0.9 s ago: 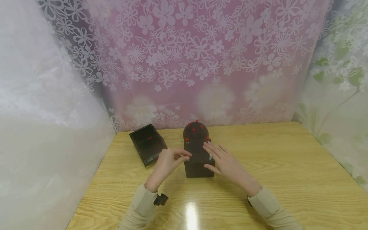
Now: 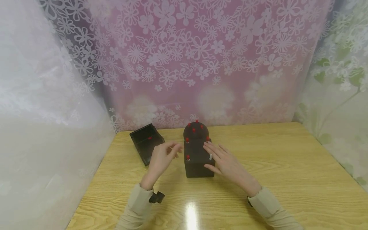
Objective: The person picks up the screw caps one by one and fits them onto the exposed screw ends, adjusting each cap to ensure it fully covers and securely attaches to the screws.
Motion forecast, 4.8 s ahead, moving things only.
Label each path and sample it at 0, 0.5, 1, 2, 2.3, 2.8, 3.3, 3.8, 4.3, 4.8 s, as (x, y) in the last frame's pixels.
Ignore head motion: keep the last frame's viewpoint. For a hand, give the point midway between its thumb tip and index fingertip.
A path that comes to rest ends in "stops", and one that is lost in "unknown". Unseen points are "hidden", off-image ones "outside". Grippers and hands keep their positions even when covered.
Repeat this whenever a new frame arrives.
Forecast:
small red screw cap: (150, 138) (150, 138) (150, 138) hidden hidden hidden hidden (151, 144) (155, 143) (161, 139)
left hand: (186, 146) (171, 134) (157, 125) (154, 133) (154, 136) (158, 142) (157, 144) (159, 142) (161, 142) (165, 138)

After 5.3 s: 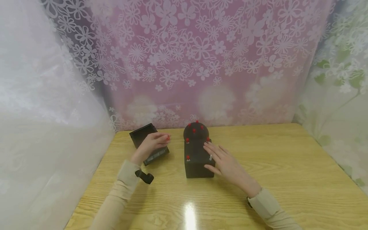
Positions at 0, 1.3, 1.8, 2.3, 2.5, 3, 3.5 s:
small red screw cap: (168, 137) (190, 139) (198, 140) (205, 144) (208, 148) (210, 153) (211, 156)
left hand: (173, 136) (194, 137) (201, 139) (209, 143) (211, 145) (215, 150) (216, 154)

